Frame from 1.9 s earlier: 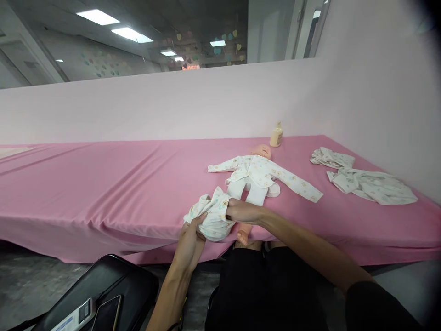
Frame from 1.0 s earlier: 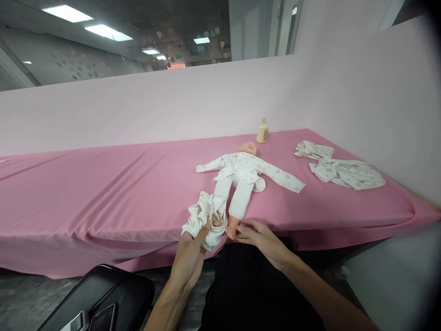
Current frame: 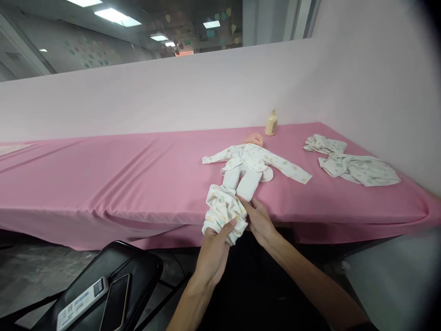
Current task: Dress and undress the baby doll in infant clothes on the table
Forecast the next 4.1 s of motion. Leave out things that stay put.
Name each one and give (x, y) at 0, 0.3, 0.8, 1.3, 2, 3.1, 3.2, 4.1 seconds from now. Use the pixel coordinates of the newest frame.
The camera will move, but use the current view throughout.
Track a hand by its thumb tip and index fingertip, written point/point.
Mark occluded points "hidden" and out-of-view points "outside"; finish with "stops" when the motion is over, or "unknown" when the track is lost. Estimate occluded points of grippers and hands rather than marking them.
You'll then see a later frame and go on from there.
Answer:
white patterned baby pants: (224, 212) (229, 212) (229, 207) (228, 205) (231, 206) (233, 206) (232, 205) (238, 203)
left hand: (234, 219)/(228, 201) (243, 219)/(235, 202) (247, 207)/(243, 196) (251, 206)/(253, 200) (254, 214)/(252, 205) (237, 221)/(237, 211) (238, 224)/(238, 213) (215, 208)/(214, 196)
right hand: (241, 198)/(238, 198) (243, 202)/(250, 190) (246, 207)/(244, 211) (241, 227)/(240, 212) (250, 208)/(249, 205) (249, 222)/(250, 214) (246, 224)/(250, 216) (257, 203)/(256, 193)

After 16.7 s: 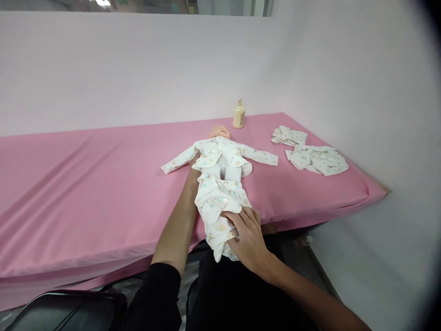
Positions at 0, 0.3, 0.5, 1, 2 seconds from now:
right hand: (234, 232)/(222, 216) (222, 245)/(213, 229) (220, 265)/(211, 237) (243, 198)/(238, 187) (236, 183)/(236, 180)

